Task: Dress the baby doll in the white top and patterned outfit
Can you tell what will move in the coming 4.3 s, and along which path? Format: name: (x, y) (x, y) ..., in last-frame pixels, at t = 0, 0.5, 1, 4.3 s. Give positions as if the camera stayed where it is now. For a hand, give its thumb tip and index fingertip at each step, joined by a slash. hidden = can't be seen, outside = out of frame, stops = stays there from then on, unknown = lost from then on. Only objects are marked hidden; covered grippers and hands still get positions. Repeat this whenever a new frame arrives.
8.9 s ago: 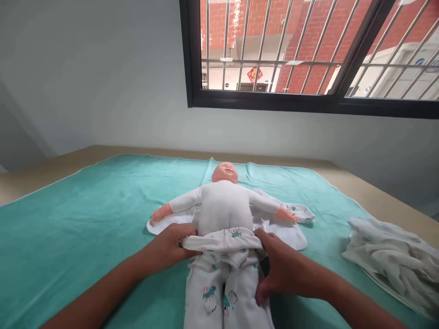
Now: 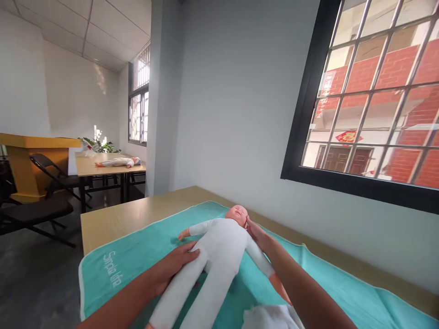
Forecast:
baby doll: (222, 247) (216, 239) (274, 308) (274, 308)
baby top with teal-patterned sleeves: (273, 319) (273, 319) outside hidden
left hand: (204, 249)/(209, 242) (190, 246)/(193, 243) outside unknown

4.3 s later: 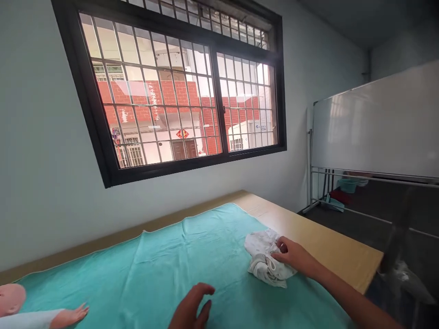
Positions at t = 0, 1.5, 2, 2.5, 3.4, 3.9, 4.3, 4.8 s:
white baby top with pale print: (269, 271) (269, 271) (269, 271) (230, 268) (117, 297) (126, 245) (144, 247) (166, 279)
crumpled white patterned garment: (263, 245) (239, 193) (230, 207) (212, 235) stops
right hand: (273, 256)/(280, 254) (247, 176)/(249, 176) unknown

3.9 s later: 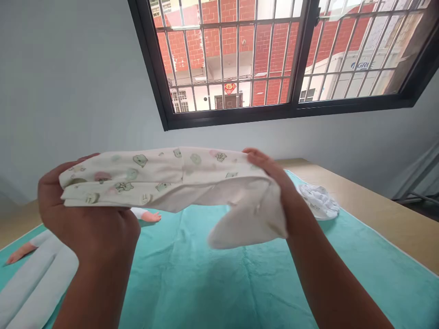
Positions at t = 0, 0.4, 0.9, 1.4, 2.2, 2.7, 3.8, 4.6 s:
white baby top with pale print: (189, 181) (207, 189) (234, 232) (172, 225) (209, 211) (209, 204) (216, 199) (217, 253)
right hand: (246, 160)/(239, 159) (257, 152)/(254, 148) (219, 181)/(213, 178) (189, 237)/(190, 235) (255, 183)/(259, 178) (246, 169)/(252, 177) (251, 158)/(247, 171) (311, 227)/(294, 205)

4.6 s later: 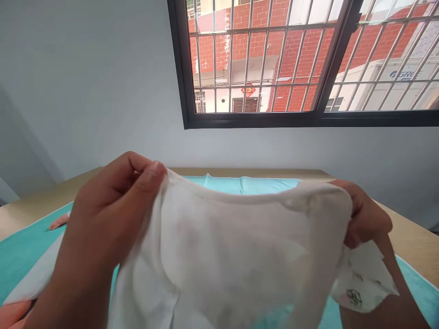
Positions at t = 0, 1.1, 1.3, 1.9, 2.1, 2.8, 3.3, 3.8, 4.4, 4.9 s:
white baby top with pale print: (240, 251) (209, 230) (208, 230) (216, 236) (225, 239) (204, 238) (208, 239) (206, 234) (210, 241) (209, 244)
left hand: (161, 168)/(156, 184) (260, 259)/(249, 246) (250, 242)/(248, 244) (276, 275)/(276, 275) (235, 239)/(238, 241) (169, 217)/(167, 223) (196, 248)/(193, 243) (203, 254)/(207, 256) (200, 250)/(206, 252) (169, 222)/(166, 226)
right hand: (339, 242)/(321, 217) (257, 204)/(257, 204) (260, 202)/(258, 200) (285, 200)/(284, 198) (274, 197)/(271, 195) (208, 233)/(204, 219) (207, 236)/(205, 219) unknown

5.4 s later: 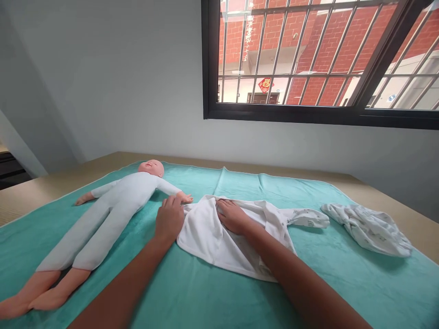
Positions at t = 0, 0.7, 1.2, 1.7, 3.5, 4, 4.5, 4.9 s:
baby doll: (128, 194) (128, 194) (128, 194) (128, 194) (122, 191) (248, 210) (257, 225) (258, 227)
white baby top with pale print: (230, 238) (233, 233) (235, 233) (206, 236) stops
left hand: (184, 204)/(185, 204) (233, 270)/(228, 264) (231, 271)/(224, 274) (239, 264)/(247, 253) (65, 232)/(86, 207) (218, 319)/(208, 244) (242, 312)/(231, 254) (205, 202)/(205, 203)
right hand: (218, 212)/(214, 203) (241, 225)/(241, 213) (249, 224)/(249, 213) (286, 280)/(271, 267) (157, 166)/(159, 175) (272, 189)/(264, 193) (280, 203)/(269, 203) (275, 201)/(275, 198)

